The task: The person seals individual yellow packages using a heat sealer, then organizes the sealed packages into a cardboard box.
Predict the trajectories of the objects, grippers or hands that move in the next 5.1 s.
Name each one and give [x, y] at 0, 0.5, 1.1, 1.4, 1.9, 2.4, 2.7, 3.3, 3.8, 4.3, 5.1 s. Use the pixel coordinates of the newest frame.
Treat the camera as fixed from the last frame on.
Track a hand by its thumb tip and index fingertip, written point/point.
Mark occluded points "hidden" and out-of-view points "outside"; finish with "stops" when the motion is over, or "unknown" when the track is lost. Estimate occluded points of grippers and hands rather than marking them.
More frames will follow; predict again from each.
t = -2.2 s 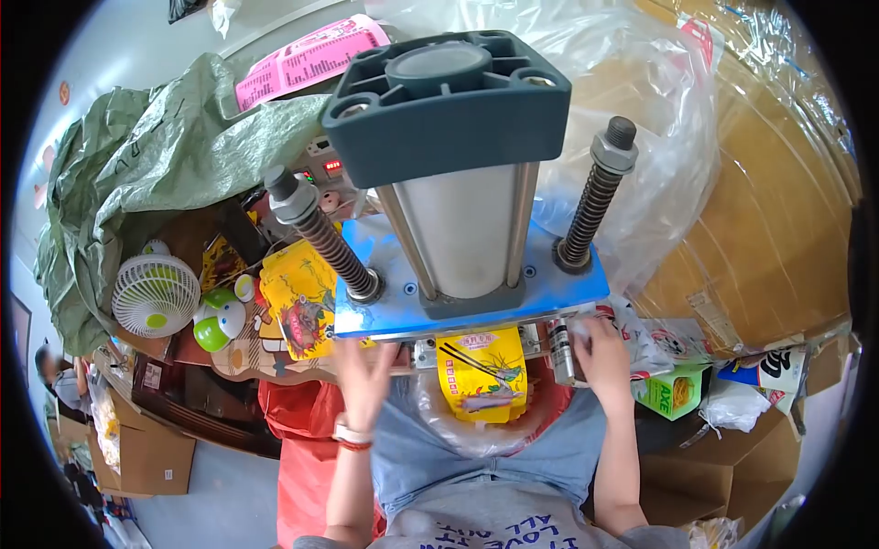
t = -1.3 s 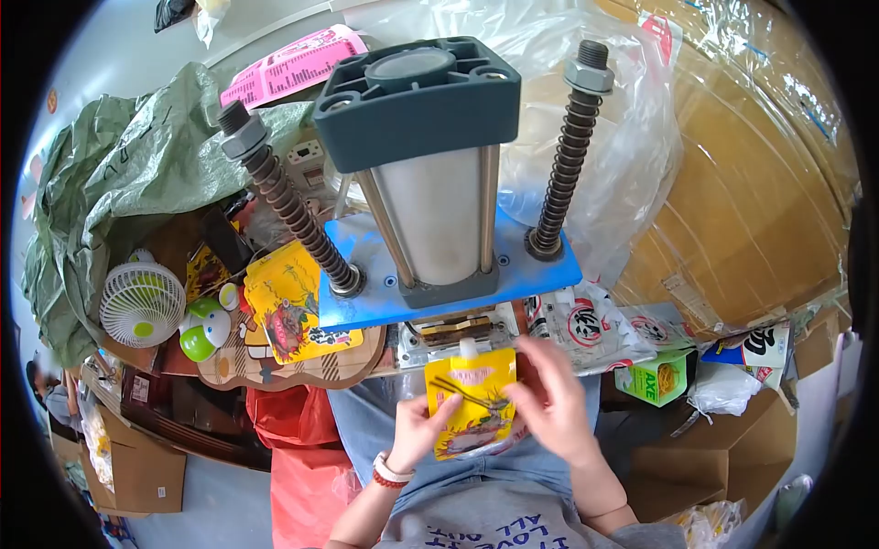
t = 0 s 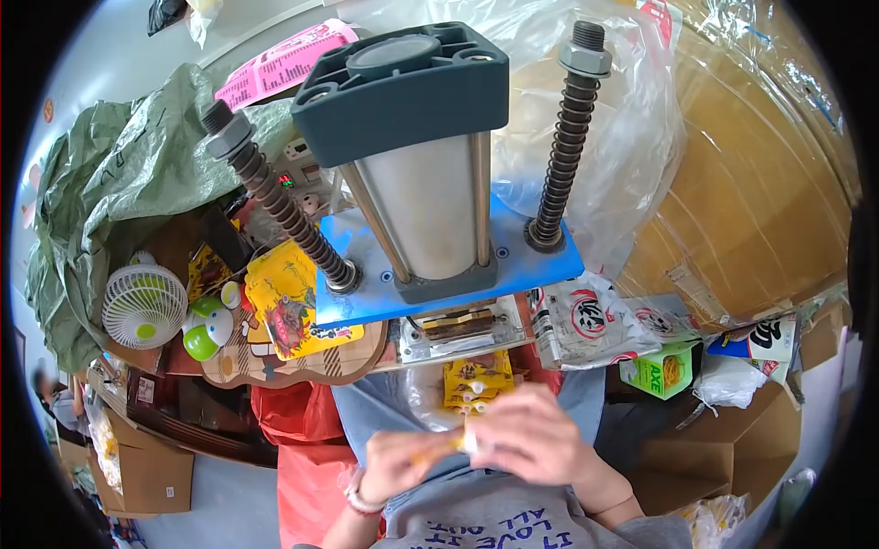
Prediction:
yellow printed pouch: [439, 447] [463, 366] [463, 361] [463, 361] hidden hidden hidden hidden hidden hidden hidden
yellow printed pouch: [297, 305] [297, 305] [374, 383] [415, 420] [468, 373] [460, 358] [472, 370] [472, 370] [472, 370] hidden hidden
yellow printed pouch: hidden hidden hidden [294, 303] [294, 303] [294, 303] [331, 345] [449, 476] [464, 437] [468, 377] [470, 363]
yellow printed pouch: hidden hidden hidden hidden hidden hidden hidden [294, 300] [294, 300] [294, 300] [414, 418]
white plastic spout: hidden hidden [506, 393] [492, 369] [475, 340] hidden hidden hidden hidden hidden hidden
white plastic spout: hidden hidden hidden hidden hidden hidden [586, 344] [478, 471] [493, 435] [478, 392] [458, 334]
left hand: [452, 452]/[450, 440] [448, 351]/[453, 349] [364, 416]/[376, 393] [403, 440]/[422, 419] [466, 390]/[470, 392] [442, 356]/[446, 353] [371, 384]/[354, 348] [460, 476]/[459, 458] [464, 442]/[471, 428] [450, 347]/[457, 345] [420, 446]/[424, 432]
right hand: [475, 462]/[472, 425] [566, 307]/[570, 287] [517, 405]/[509, 387] [494, 440]/[460, 407] [515, 386]/[494, 355] [568, 357]/[569, 345] [583, 350]/[576, 334] [480, 494]/[491, 474] [488, 463]/[488, 435] [564, 352]/[568, 335] [468, 469]/[454, 452]

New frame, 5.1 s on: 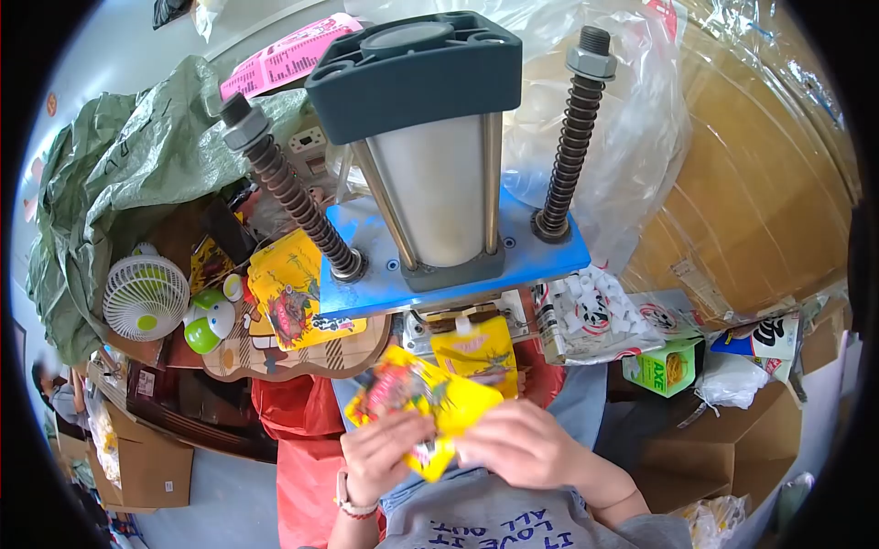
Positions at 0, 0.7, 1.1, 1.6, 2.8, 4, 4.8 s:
yellow printed pouch: [419, 408] [467, 361] [470, 368] [470, 368] hidden hidden hidden
yellow printed pouch: [298, 294] [298, 294] [348, 358] [449, 446] [471, 360] hidden hidden
yellow printed pouch: hidden hidden hidden [297, 296] [314, 337] [467, 362] [481, 371]
yellow printed pouch: hidden hidden hidden hidden hidden [299, 305] [436, 434]
white plastic spout: [464, 452] hidden hidden [473, 372] hidden hidden hidden
white plastic spout: hidden hidden [578, 364] [489, 474] hidden hidden hidden
white plastic spout: hidden hidden hidden hidden [587, 301] hidden [472, 357]
left hand: [422, 439]/[426, 425] [452, 343]/[456, 340] [348, 389]/[357, 368] [447, 461]/[450, 445] [360, 356]/[337, 324] [455, 353]/[454, 345] [446, 459]/[454, 440]
right hand: [471, 463]/[457, 445] [562, 344]/[567, 337] [563, 380]/[577, 354] [483, 493]/[478, 469] [578, 310]/[587, 299] [569, 359]/[574, 343] [479, 484]/[478, 456]

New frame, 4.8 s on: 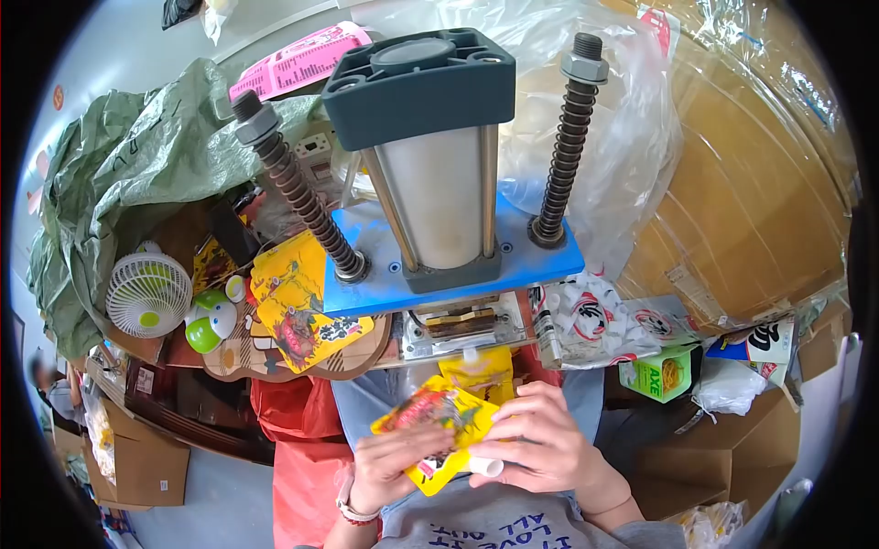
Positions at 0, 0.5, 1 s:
yellow printed pouch: [434, 432] [472, 372] [469, 363]
yellow printed pouch: [306, 314] [306, 314] [353, 355]
left hand: [443, 458]/[451, 438] [457, 345]/[462, 344] [356, 390]/[363, 370]
right hand: [475, 481]/[474, 452] [572, 329]/[581, 315] [592, 351]/[590, 327]

